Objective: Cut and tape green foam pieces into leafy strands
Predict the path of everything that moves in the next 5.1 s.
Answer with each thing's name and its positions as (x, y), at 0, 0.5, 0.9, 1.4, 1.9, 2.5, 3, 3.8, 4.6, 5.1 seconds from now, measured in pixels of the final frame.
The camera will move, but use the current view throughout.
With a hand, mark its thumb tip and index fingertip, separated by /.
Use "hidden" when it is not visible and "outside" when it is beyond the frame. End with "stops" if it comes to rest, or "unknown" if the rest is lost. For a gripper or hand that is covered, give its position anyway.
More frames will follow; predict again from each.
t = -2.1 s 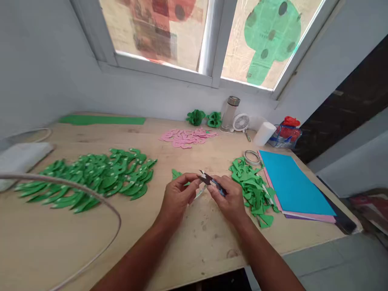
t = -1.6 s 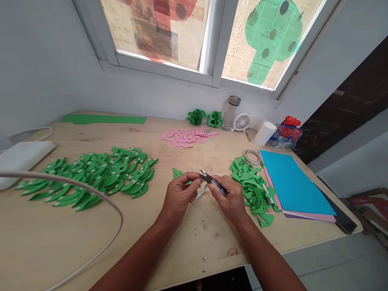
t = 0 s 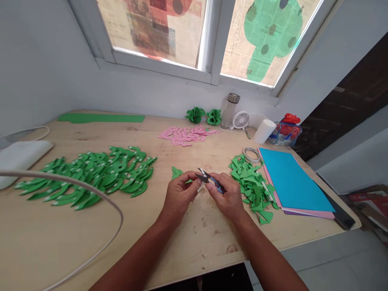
left hand: (204, 181)/(203, 183) (204, 180)/(202, 183) (204, 181)/(203, 182) (204, 178)/(204, 179) (200, 176)/(200, 175) (211, 185)/(211, 184) (208, 183)/(208, 185) (200, 177)/(198, 176) stops
right hand: (207, 186)/(206, 178) (208, 185)/(206, 178) (209, 184)/(207, 178) (210, 183)/(209, 175) (211, 182)/(209, 176) (212, 186)/(212, 187) (210, 185)/(212, 183) (210, 184)/(212, 182) (209, 185)/(208, 183) (209, 184)/(209, 184)

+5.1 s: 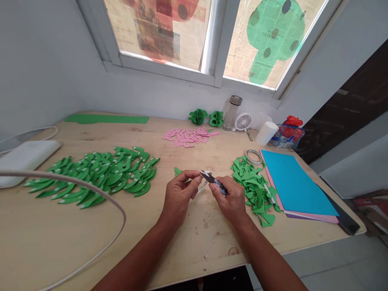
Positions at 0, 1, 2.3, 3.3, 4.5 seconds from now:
thread snips with black blades and blue handle: (215, 182) (215, 182) (245, 170) (211, 181) (205, 188)
thin roll of white double-sided tape: (199, 188) (200, 188) (221, 183) hidden (223, 187)
left hand: (202, 178)/(201, 177) (202, 178)/(201, 177) (227, 188)/(232, 184) (196, 174)/(198, 169) (194, 175)/(194, 181)
right hand: (211, 185)/(211, 186) (211, 185)/(212, 186) (240, 171)/(241, 171) (209, 186)/(213, 183) (202, 192)/(207, 187)

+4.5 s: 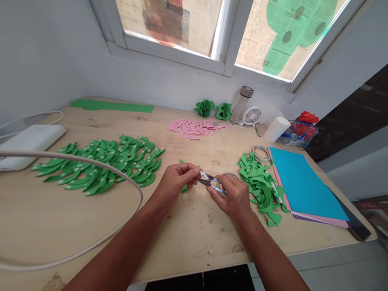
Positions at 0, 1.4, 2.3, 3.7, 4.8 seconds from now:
thread snips with black blades and blue handle: (212, 184) (213, 182) (213, 182) (212, 183) (220, 175)
left hand: (201, 170)/(201, 176) (201, 171)/(198, 155) (202, 171)/(198, 154) (199, 174)/(200, 149) (207, 171)/(204, 165)
right hand: (209, 188)/(214, 183) (211, 186)/(215, 183) (211, 186)/(215, 182) (209, 187)/(214, 185) (217, 180)/(220, 176)

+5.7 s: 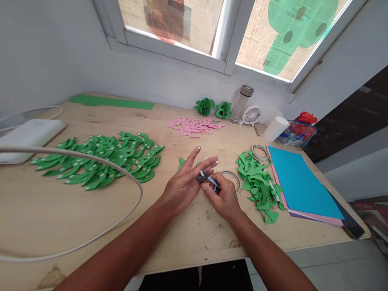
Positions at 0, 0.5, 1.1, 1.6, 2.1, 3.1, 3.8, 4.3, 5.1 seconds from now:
thread snips with black blades and blue handle: (208, 181) (208, 189) (208, 190) (207, 190) (208, 190) (205, 189) (205, 189) (205, 189) (203, 187)
right hand: (203, 186)/(207, 187) (207, 182)/(210, 193) (206, 182)/(212, 194) (205, 181)/(214, 195) (209, 179)/(208, 193) (209, 185)/(203, 182) (210, 184)/(204, 181) (209, 184)/(204, 183) (205, 189)/(199, 181)

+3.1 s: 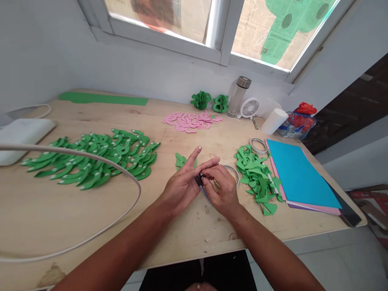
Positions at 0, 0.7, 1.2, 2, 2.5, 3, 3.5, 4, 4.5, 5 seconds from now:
thread snips with black blades and blue handle: (202, 184) (202, 184) (202, 185) (200, 182) (200, 183) (200, 183) (199, 183) (201, 183) (201, 180) (197, 177)
left hand: (203, 168)/(201, 149) (203, 166)/(200, 148) (203, 165)/(199, 148) (203, 167)/(199, 149) (203, 168)/(200, 149) (204, 168)/(201, 149) (204, 168)/(200, 149) (202, 165)/(199, 147) (200, 163)/(197, 145) (196, 161)/(190, 142)
right hand: (206, 180)/(200, 177) (207, 179)/(200, 176) (206, 179)/(201, 178) (202, 184)/(196, 176) (202, 183)/(196, 177) (202, 182)/(197, 180) (202, 183)/(196, 179) (206, 180)/(200, 176) (206, 181)/(199, 174) (200, 186)/(193, 175)

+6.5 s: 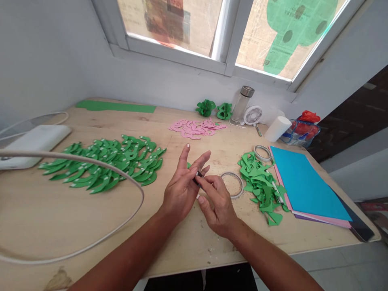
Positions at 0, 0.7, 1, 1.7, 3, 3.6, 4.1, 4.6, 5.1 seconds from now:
left hand: (198, 166)/(188, 146) (196, 165)/(186, 146) (196, 165)/(185, 146) (198, 166)/(189, 147) (201, 169)/(188, 147) (203, 172)/(187, 147) (204, 176)/(186, 146) stops
right hand: (200, 200)/(196, 177) (196, 202)/(195, 175) (197, 202)/(196, 175) (201, 200)/(199, 174) (202, 197)/(198, 175) (208, 190)/(199, 175) (203, 195)/(196, 178) (202, 195)/(196, 177) (199, 197)/(197, 176)

